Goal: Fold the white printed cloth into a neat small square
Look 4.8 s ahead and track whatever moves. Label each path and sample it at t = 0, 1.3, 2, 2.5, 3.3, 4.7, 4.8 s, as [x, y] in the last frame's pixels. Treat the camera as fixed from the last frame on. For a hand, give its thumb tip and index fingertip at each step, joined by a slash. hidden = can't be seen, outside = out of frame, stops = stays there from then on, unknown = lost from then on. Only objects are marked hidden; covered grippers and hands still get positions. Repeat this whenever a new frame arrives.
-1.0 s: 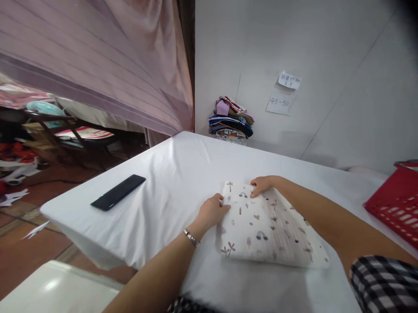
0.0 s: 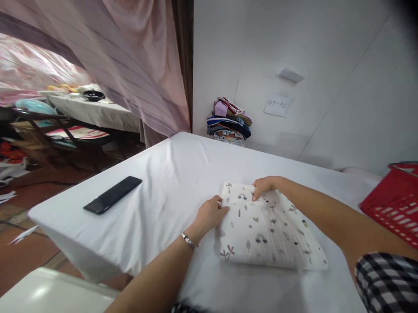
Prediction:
white printed cloth: [266, 228] [265, 226] [261, 198] [244, 179] stops
left hand: [227, 208]/[223, 202] [258, 186]/[249, 190] [257, 167]/[243, 162] [225, 191]/[228, 187] [230, 199]/[230, 191] [232, 200]/[229, 199] [231, 201]/[229, 200]
right hand: [255, 202]/[252, 198] [275, 196]/[263, 191] [291, 183]/[278, 176] [272, 194]/[261, 189] [253, 200]/[249, 192] [259, 204]/[253, 198] [259, 204]/[253, 199]

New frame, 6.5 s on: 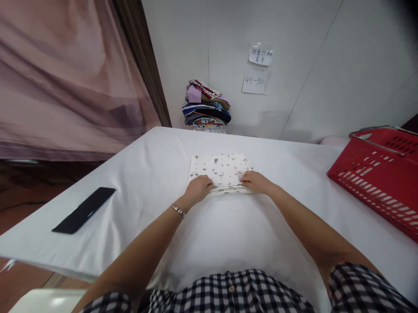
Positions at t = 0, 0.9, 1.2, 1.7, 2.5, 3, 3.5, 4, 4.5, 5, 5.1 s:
left hand: [213, 184]/[211, 189] [215, 192]/[215, 188] [215, 190]/[215, 190] [223, 186]/[224, 189] [207, 193]/[209, 193] [188, 195]/[190, 192] [186, 195]/[188, 194] [199, 183]/[198, 177] [209, 189]/[209, 179] stops
right hand: [243, 182]/[241, 184] [246, 189]/[243, 187] [247, 188]/[245, 190] [242, 185]/[240, 188] [246, 190]/[243, 191] [248, 195]/[243, 189] [249, 193]/[244, 190] [250, 193]/[243, 188] [252, 169]/[250, 172] [249, 166]/[250, 169] [249, 167]/[250, 170]

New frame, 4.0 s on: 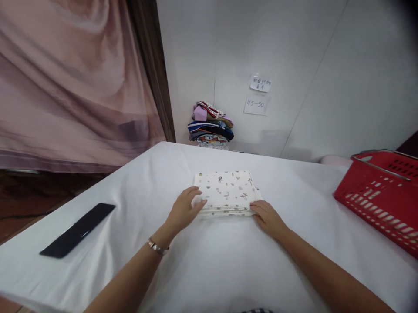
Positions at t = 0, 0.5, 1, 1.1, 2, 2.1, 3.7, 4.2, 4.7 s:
white printed cloth: [225, 191] [226, 192] [225, 193] [226, 193] [224, 195] [224, 195] [225, 195] [226, 195] [223, 171]
left hand: [204, 202]/[203, 195] [213, 209]/[213, 198] [214, 210]/[215, 200] [214, 210]/[215, 200] [212, 204]/[212, 198] [211, 198]/[210, 193] [205, 180]/[198, 172] [204, 177]/[201, 176] [200, 152]/[201, 141]
right hand: [256, 214]/[248, 208] [257, 188]/[255, 191] [254, 185]/[255, 188] [254, 185]/[255, 189] [232, 184]/[235, 177] [232, 184]/[235, 176] [239, 179]/[236, 172] [240, 178]/[232, 172] [249, 160]/[247, 158]

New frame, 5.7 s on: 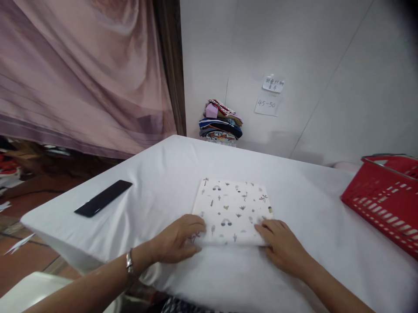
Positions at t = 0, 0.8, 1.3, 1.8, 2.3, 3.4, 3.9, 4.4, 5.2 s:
white printed cloth: [233, 211] [233, 212] [232, 215] [234, 211] [234, 211] [233, 188] [231, 185] [229, 185] [232, 189]
left hand: [198, 245]/[208, 233] [227, 202]/[222, 188] [228, 190]/[221, 180] [224, 190]/[218, 180] [210, 184]/[203, 185] [218, 172]/[212, 165] [221, 190]/[219, 182] stops
right hand: [272, 245]/[254, 230] [238, 196]/[241, 185] unknown

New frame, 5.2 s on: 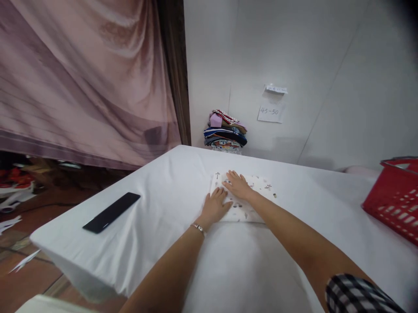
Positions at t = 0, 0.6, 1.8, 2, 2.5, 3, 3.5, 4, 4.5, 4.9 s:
left hand: [231, 203]/[229, 192] [231, 203]/[228, 191] [227, 184]/[224, 178] [227, 184]/[223, 177] [225, 183]/[225, 178] [214, 194]/[212, 188] [216, 211]/[210, 214] [220, 210]/[212, 210] [215, 211]/[209, 204] [213, 211]/[210, 204]
right hand: [223, 182]/[225, 174] [214, 183]/[217, 176] [245, 183]/[249, 177] [246, 183]/[248, 178] [259, 185]/[261, 179] [267, 202]/[265, 195] [278, 211]/[283, 202] [278, 213]/[280, 203] stops

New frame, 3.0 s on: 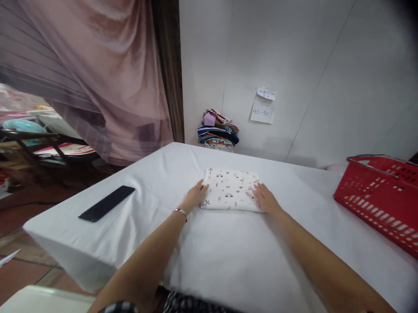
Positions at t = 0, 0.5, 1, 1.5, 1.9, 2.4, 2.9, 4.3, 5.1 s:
left hand: [207, 186]/[204, 181] [208, 201]/[202, 204] [211, 199]/[204, 199] [207, 200]/[202, 195] [205, 200]/[203, 195] [205, 201]/[201, 197] [205, 202]/[202, 198] [205, 201]/[202, 198] [200, 205]/[213, 198]
right hand: [254, 193]/[253, 187] [263, 200]/[268, 193] [263, 202]/[265, 194] [263, 202]/[265, 195] [263, 202]/[264, 196] [230, 201]/[233, 191] [206, 177]/[209, 170] [243, 190]/[244, 182] [265, 208]/[252, 197]

